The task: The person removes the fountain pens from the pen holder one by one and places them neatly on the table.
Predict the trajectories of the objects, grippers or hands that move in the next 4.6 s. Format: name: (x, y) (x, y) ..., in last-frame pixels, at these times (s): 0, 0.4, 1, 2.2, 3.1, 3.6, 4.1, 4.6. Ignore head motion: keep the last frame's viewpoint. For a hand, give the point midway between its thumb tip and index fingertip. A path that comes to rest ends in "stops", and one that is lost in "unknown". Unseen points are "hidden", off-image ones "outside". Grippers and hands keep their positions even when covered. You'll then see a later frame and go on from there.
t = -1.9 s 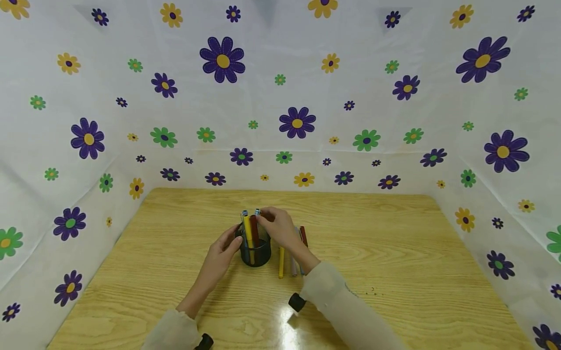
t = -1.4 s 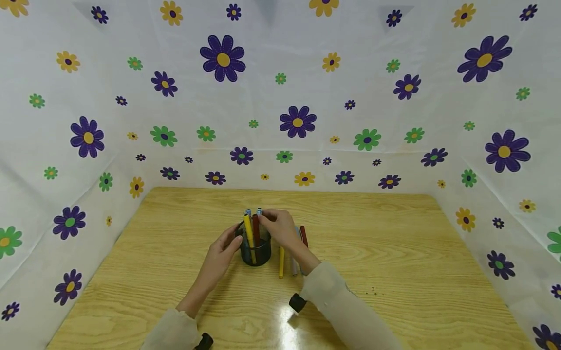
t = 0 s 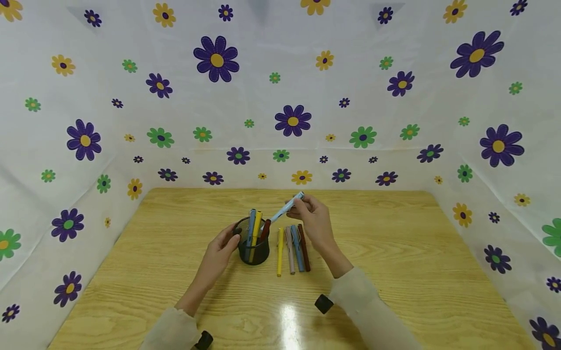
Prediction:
light blue fountain pen: (284, 210) (298, 209) (323, 210) (346, 217) (338, 229) (331, 239) (328, 241) (323, 244)
right hand: (293, 199) (309, 197) (333, 197) (350, 202) (341, 211) (335, 218) (330, 222) (325, 224)

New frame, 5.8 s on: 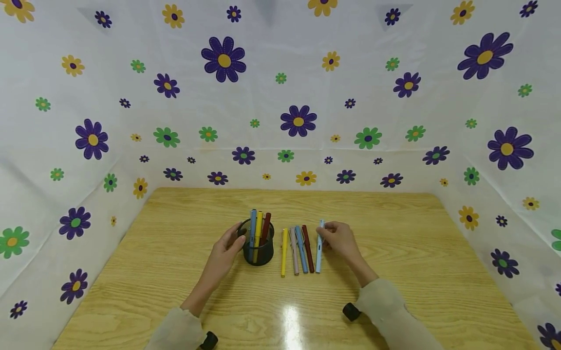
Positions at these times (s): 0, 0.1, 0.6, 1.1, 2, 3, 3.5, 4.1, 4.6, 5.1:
dark red fountain pen: (264, 235) (264, 235) (264, 235) (264, 235) (264, 235) (264, 235) (264, 235) (264, 235) (267, 230) (272, 225)
right hand: (320, 227) (319, 227) (317, 229) (316, 229) (309, 225) (278, 218) (265, 213) (263, 215) (272, 210) (280, 208)

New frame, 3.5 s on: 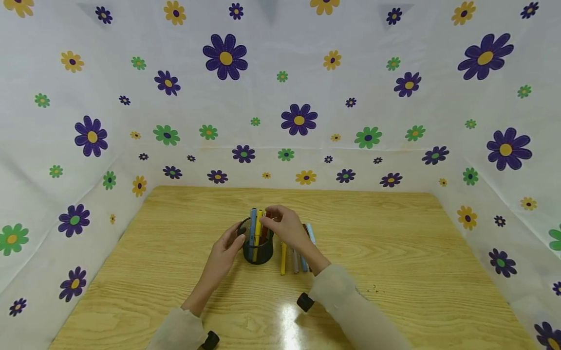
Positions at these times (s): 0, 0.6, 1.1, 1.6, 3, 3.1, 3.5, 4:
dark red fountain pen: (264, 234) (264, 235) (267, 230) (272, 225) (326, 223) (331, 223) (347, 227) (346, 233)
right hand: (264, 213) (263, 215) (271, 210) (280, 208) (337, 204) (340, 204) (352, 209) (351, 213)

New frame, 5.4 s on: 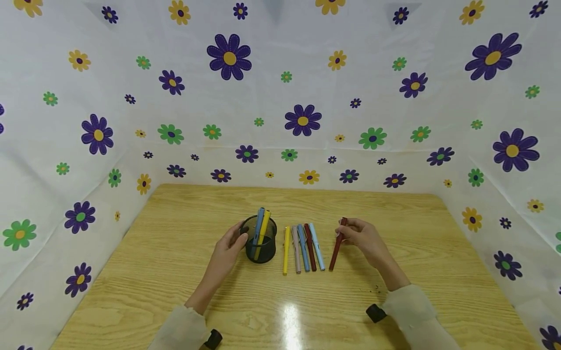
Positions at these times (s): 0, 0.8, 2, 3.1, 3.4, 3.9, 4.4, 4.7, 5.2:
dark red fountain pen: (337, 244) (331, 243) (325, 245) (325, 246) (322, 244) stops
right hand: (339, 224) (329, 223) (323, 225) (324, 224) (321, 221) (307, 216) (281, 211) (271, 210) (265, 213)

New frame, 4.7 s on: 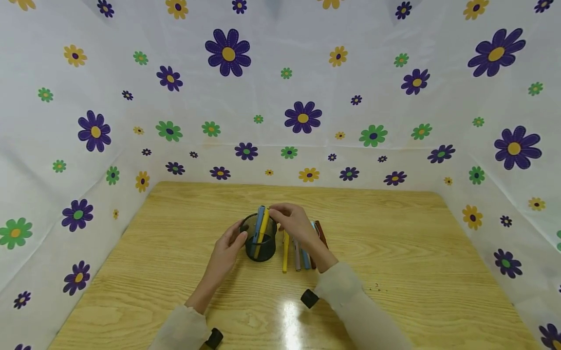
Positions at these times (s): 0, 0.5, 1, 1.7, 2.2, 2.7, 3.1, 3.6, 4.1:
yellow fountain pen: (261, 232) (262, 232) (265, 230) (283, 217) (301, 211) (330, 214) (347, 214) (361, 218) (364, 222)
right hand: (271, 208) (265, 211) (268, 213) (294, 201) (315, 197) (341, 198) (356, 199) (369, 201) (369, 207)

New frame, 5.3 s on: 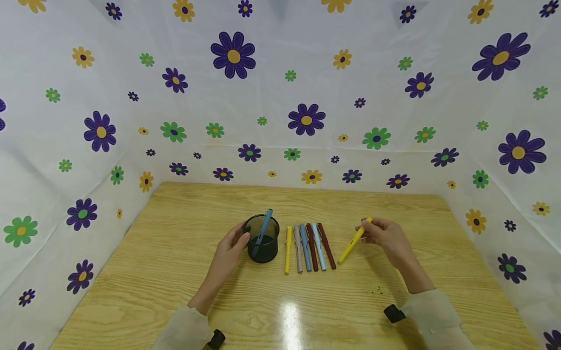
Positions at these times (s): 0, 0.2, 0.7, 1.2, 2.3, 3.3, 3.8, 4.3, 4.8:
yellow fountain pen: (354, 241) (353, 241) (350, 243) (345, 245) (336, 244) (332, 247) stops
right hand: (361, 220) (359, 221) (355, 223) (349, 224) (338, 223) (332, 227) (333, 224) (332, 218) (315, 213)

